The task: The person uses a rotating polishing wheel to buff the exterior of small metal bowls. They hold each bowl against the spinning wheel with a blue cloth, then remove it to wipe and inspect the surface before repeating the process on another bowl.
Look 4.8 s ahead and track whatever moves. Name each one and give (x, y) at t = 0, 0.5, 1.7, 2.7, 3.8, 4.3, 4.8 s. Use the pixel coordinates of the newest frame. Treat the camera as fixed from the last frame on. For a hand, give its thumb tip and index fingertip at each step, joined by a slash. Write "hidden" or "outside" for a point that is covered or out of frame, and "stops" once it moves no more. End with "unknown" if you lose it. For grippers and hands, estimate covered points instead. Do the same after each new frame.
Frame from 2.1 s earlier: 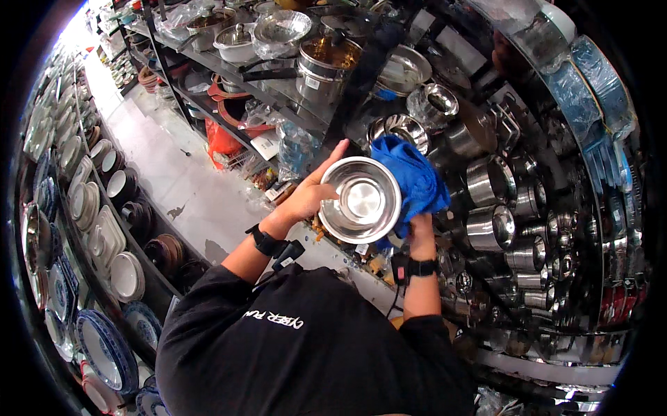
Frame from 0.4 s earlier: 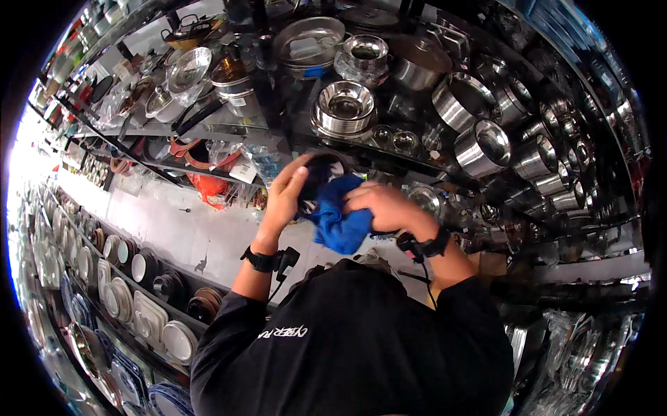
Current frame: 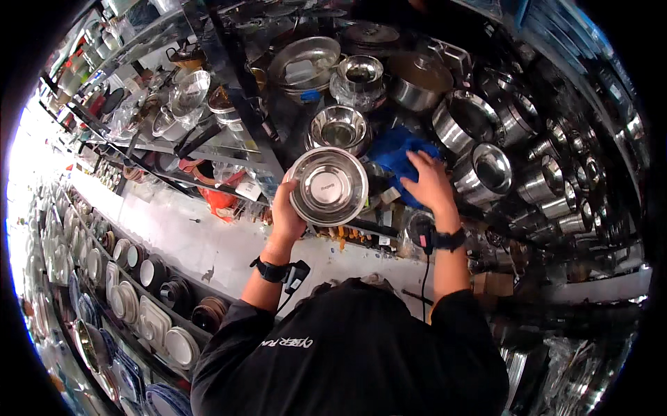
blue cloth: (401, 158) (412, 166) (412, 166) (412, 166) (412, 166) (402, 157) (342, 196)
small steel bowl: (327, 186) (335, 132) stops
small steel bowl: hidden hidden (480, 317) (452, 314) (475, 250) (332, 215) (301, 211)
left hand: (290, 181)/(305, 164) (303, 128)/(301, 114) (433, 256)/(433, 257) (424, 279)/(419, 280) (444, 235)/(449, 240) (303, 203)/(328, 197) (304, 191)/(313, 176)
right hand: (405, 174)/(410, 147) (360, 138)/(365, 121) (439, 287)/(438, 284) (429, 319)/(427, 321) (471, 270)/(470, 257) (393, 172)/(405, 143) (351, 209)/(356, 185)

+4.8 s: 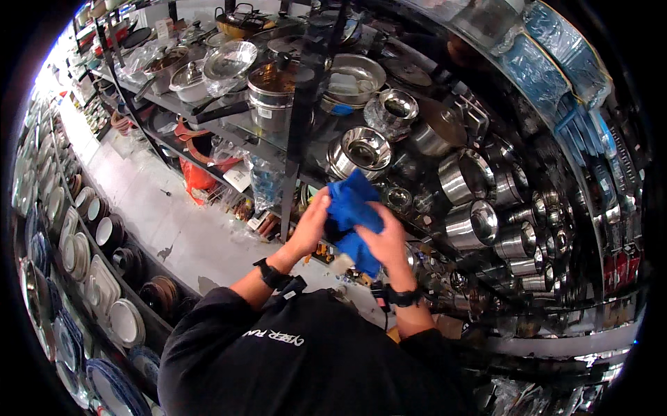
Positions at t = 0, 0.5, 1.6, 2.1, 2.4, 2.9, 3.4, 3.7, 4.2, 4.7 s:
blue cloth: (354, 213) (352, 211) (392, 229) (358, 260) (398, 196) (399, 220) (329, 238) (332, 230) (425, 188) (423, 205)
small steel bowl: (333, 216) (334, 201) (340, 201) (346, 209) (346, 236) (316, 204) (339, 212) (338, 209) (342, 205) (371, 164)
left hand: (326, 198)/(333, 186) (336, 191)/(340, 180) (322, 194)/(329, 185) (331, 196)/(321, 161) (331, 217)/(329, 177) (301, 195)/(303, 178) (331, 202)/(335, 194) (328, 202)/(333, 196) (310, 184)/(324, 175) (342, 152)/(341, 148)
right hand: (361, 228)/(371, 207) (355, 223)/(357, 200) (388, 247)/(389, 221) (369, 243)/(367, 219) (386, 231)/(383, 213) (389, 246)/(391, 222) (344, 257)/(332, 241) (342, 247)/(337, 228) (425, 202)/(437, 186) (393, 182)/(395, 165)

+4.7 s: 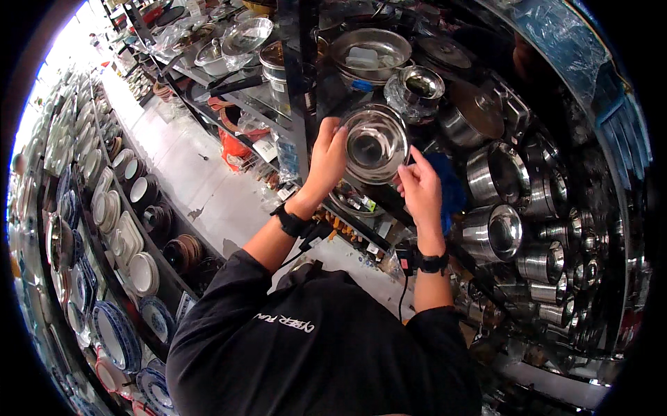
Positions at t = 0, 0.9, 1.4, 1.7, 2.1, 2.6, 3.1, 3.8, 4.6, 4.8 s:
blue cloth: (446, 185) (446, 185) (446, 185) (446, 185) (446, 185) (446, 185) (446, 185) (446, 185) (438, 189) (362, 197)
small steel bowl: (373, 144) (380, 132) stops
small steel bowl: hidden hidden (412, 348) (412, 348) (412, 348) (406, 347) (421, 357) (441, 294) (320, 203) (325, 196)
left hand: (343, 129)/(345, 125) (358, 124)/(352, 102) (420, 277)/(423, 275) (420, 307)/(419, 304) (412, 318)/(411, 314) (402, 311)/(400, 305) (413, 317)/(410, 313) (429, 258)/(435, 266) (300, 181)/(322, 175) (309, 176)/(327, 168)
right hand: (401, 166)/(408, 148) (403, 148)/(416, 138) (400, 289)/(399, 287) (402, 337)/(400, 335) (389, 344)/(386, 347) (389, 343)/(381, 344) (404, 356)/(406, 357) (448, 308)/(457, 288) (435, 197)/(449, 186) (374, 214)/(386, 191)

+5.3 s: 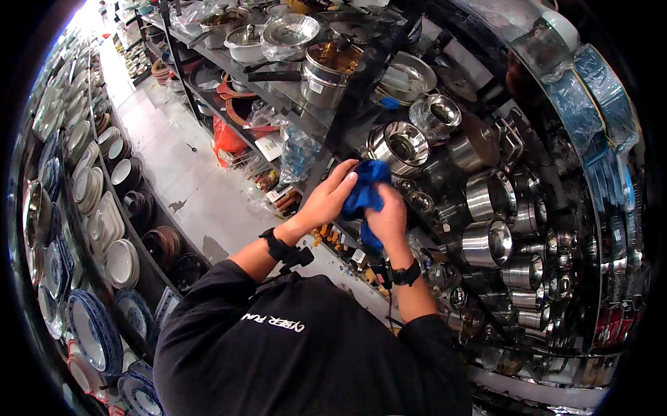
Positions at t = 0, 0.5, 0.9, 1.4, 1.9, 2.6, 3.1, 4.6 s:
blue cloth: (366, 192) (357, 203) (416, 196) (371, 248) (369, 255) (413, 227) (358, 223) (442, 211)
small steel bowl: (354, 187) (354, 185) (358, 199) (368, 189) (376, 200) (354, 204) (368, 209) (412, 141)
left hand: (354, 177)/(358, 165) (353, 182)/(358, 169) (339, 198)/(352, 182) (350, 189)/(355, 149) (355, 200)/(359, 150) (341, 191)/(351, 178) (359, 190)/(364, 187) (393, 123)/(391, 112)
right hand: (368, 207)/(371, 187) (361, 218)/(362, 196) (407, 217)/(417, 196) (383, 242)/(385, 217) (387, 243)/(389, 224) (397, 247)/(404, 226) (365, 244)/(365, 227) (428, 158)/(432, 151)

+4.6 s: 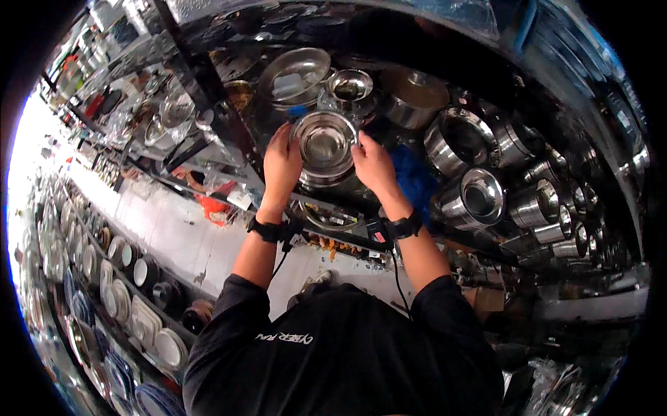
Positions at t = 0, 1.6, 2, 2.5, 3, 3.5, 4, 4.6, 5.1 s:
blue cloth: (413, 179) (413, 179) (413, 179) (413, 179) (413, 179) (413, 179) (405, 181) (321, 259) (314, 254)
small steel bowl: hidden (441, 332) (435, 332) (436, 333) (461, 303) (352, 247) (314, 227) (318, 231) (314, 227)
left hand: (296, 137)/(291, 126) (430, 304)/(427, 306) (421, 301)/(416, 301) (427, 293)/(417, 298) (450, 292)/(449, 290) (326, 226)/(350, 226) (283, 215)/(303, 206) (302, 223)/(309, 210) (301, 219)/(308, 206)
right hand: (354, 147)/(358, 135) (428, 338)/(424, 341) (425, 335)/(420, 337) (428, 338)/(426, 340) (467, 314)/(465, 309) (407, 223)/(414, 197) (409, 190)/(414, 169) (321, 260)/(317, 241) (330, 254)/(318, 235)

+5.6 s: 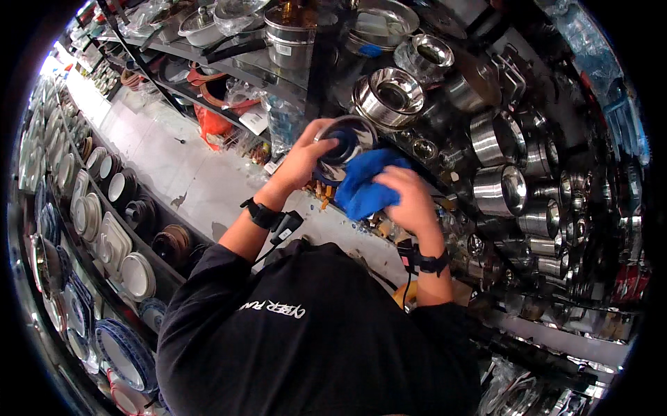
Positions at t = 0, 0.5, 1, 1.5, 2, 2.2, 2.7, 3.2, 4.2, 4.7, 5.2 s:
blue cloth: (367, 182) (375, 122) (409, 130) (397, 184) (377, 170) (354, 191) (460, 145) (447, 160) stops
small steel bowl: (344, 148) (377, 171) (386, 189) (355, 178) (366, 170) (369, 166) (364, 157) (399, 119) (405, 94) (405, 94) hidden
left hand: (336, 142)/(341, 127) (357, 152)/(351, 120) (366, 174)/(368, 131) (347, 158)/(354, 145) (361, 150)/(367, 143) (361, 148)/(369, 145) (335, 139)/(350, 124) (365, 99)/(367, 90) (415, 120)/(425, 105) (435, 265)/(434, 266) (421, 281)/(417, 281)
right hand: (385, 195)/(381, 177) (391, 169)/(376, 159) (409, 186)/(403, 165) (396, 202)/(402, 183) (378, 195)/(377, 171) (366, 212)/(360, 189) (455, 163)/(465, 146) (425, 137)/(423, 122) (427, 143)/(428, 134) (420, 294)/(417, 293) (396, 309)/(391, 309)

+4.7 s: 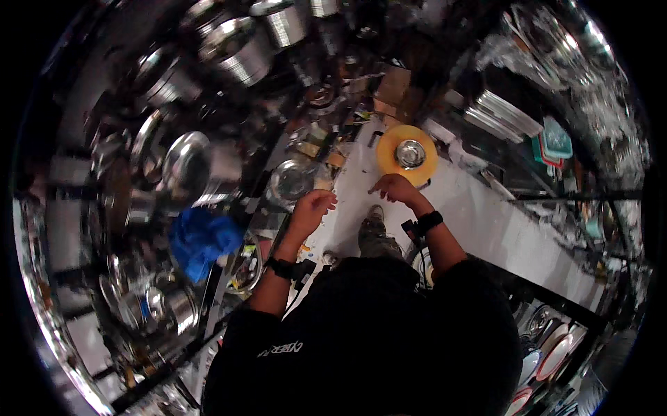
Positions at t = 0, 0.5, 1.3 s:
left hand: (330, 199)/(333, 197) (364, 182)/(365, 185) (357, 186)/(357, 188)
right hand: (378, 189)/(377, 191) (409, 178)/(411, 182) (415, 170)/(418, 171)

